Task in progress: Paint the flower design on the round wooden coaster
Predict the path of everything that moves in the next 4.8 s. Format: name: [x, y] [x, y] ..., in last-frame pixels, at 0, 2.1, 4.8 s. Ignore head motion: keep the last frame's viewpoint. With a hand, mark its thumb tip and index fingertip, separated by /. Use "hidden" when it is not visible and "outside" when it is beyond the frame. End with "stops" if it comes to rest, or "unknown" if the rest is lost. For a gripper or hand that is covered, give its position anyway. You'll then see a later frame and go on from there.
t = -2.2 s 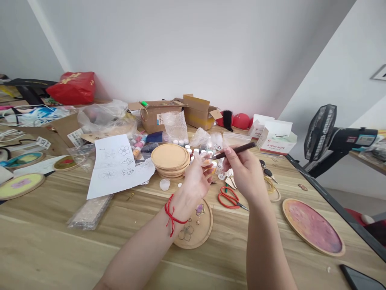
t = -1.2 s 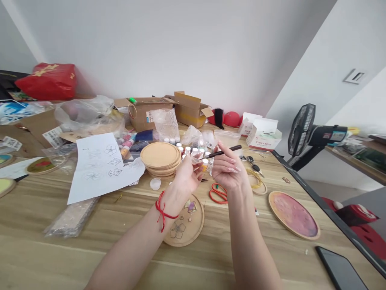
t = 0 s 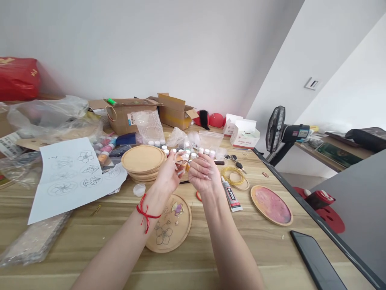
small clear cup of orange paint: [181, 161] [174, 167] hidden
left hand: [176, 147]/[183, 153] [170, 159]/[170, 158] unknown
right hand: [196, 149]/[209, 164] [186, 151]/[202, 166] [184, 151]/[198, 165]

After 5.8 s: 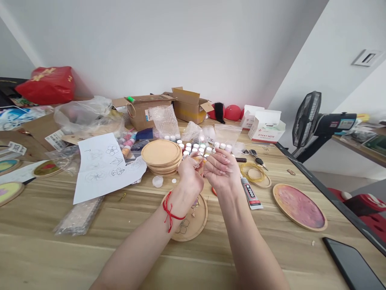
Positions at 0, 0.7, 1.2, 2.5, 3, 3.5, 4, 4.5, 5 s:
dark-handled palette knife: [222, 160] [218, 157] [220, 151] [221, 150] [220, 151] [214, 147] stops
small clear cup of orange paint: [196, 161] [191, 155] [188, 149] stops
left hand: [200, 156]/[195, 154] [196, 151]/[192, 148] [191, 147]/[189, 144] [194, 151]/[192, 145] [192, 143]/[189, 143] unknown
right hand: [211, 148]/[227, 162] [208, 144]/[222, 158] [209, 140]/[225, 157] [210, 139]/[225, 156] [209, 138]/[223, 156] [218, 155]/[214, 151] [218, 158]/[215, 152] [218, 159]/[216, 154] [215, 157]/[215, 153]

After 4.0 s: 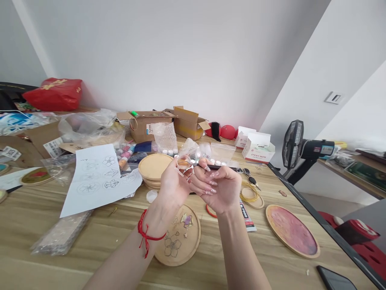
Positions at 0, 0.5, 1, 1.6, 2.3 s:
right hand: [213, 176]/[211, 171] [213, 178]/[212, 172] [211, 176]/[211, 172] [213, 163]/[211, 172] [211, 153]/[218, 178]

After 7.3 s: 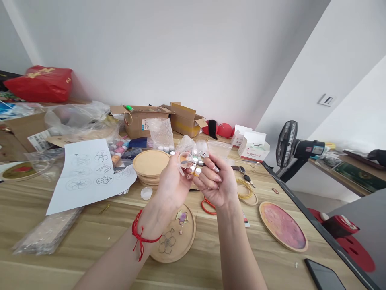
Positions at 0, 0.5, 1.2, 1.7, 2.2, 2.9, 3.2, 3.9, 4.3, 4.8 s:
dark-handled palette knife: [212, 165] [214, 166] [228, 165] [233, 164] [237, 164] [240, 168] [234, 168] [238, 166] [232, 168] [233, 163]
small clear cup of orange paint: [186, 160] [186, 161] [195, 170] [192, 170] [193, 171] [191, 170] [191, 170] [189, 169] [189, 168] [192, 164]
left hand: [183, 146]/[187, 154] [184, 149]/[186, 155] [199, 164]/[191, 178] [198, 163]/[192, 176] [201, 164]/[191, 176] [201, 166]/[191, 176] [199, 165]/[190, 176] [198, 162]/[190, 173] [196, 162]/[190, 173] [187, 151]/[197, 164]
right hand: [209, 155]/[216, 169] [209, 151]/[212, 169] [213, 153]/[215, 165] [225, 155]/[217, 164] [226, 158]/[220, 166] [225, 163]/[221, 171] [219, 163]/[215, 170] [225, 159]/[220, 168] [218, 162]/[214, 170] [223, 158]/[219, 165]

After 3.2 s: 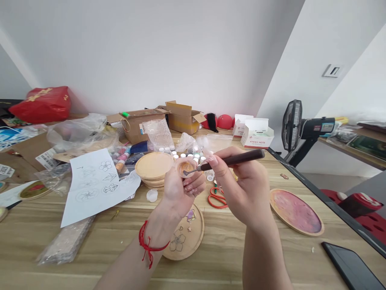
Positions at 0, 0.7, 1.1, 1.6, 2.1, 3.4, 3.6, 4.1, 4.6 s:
dark-handled palette knife: [227, 161] [230, 158] [224, 161] [227, 155] [233, 153] [180, 205] [176, 204] [206, 186] [215, 218]
small clear cup of orange paint: [187, 168] [184, 167] [185, 166] [189, 161] [198, 163] hidden hidden [182, 179] [188, 210]
left hand: [195, 162]/[186, 174] [193, 159]/[185, 171] [192, 159]/[186, 171] [183, 149]/[193, 161] [188, 146]/[212, 155] unknown
right hand: [210, 158]/[208, 166] [215, 153]/[212, 162] [209, 156]/[207, 165] [215, 151]/[213, 159] [222, 147]/[220, 155] [185, 209]/[161, 206] [183, 211]/[157, 213] [191, 181]/[193, 196] [201, 205]/[196, 192]

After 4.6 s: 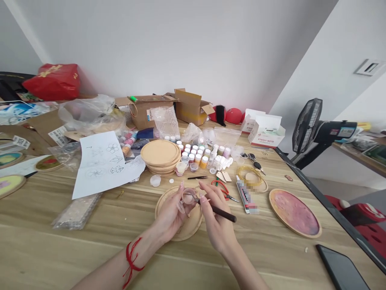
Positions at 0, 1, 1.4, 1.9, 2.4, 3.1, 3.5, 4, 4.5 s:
dark-handled palette knife: [215, 209] [227, 205] [231, 203] stops
left hand: [188, 182]/[194, 191] [186, 186]/[190, 190] [191, 195]/[187, 185] [193, 196]/[189, 191] stops
right hand: [202, 196]/[198, 183] [212, 191]/[204, 182] [216, 188]/[207, 183] [213, 190]/[203, 188] [213, 190]/[202, 188] stops

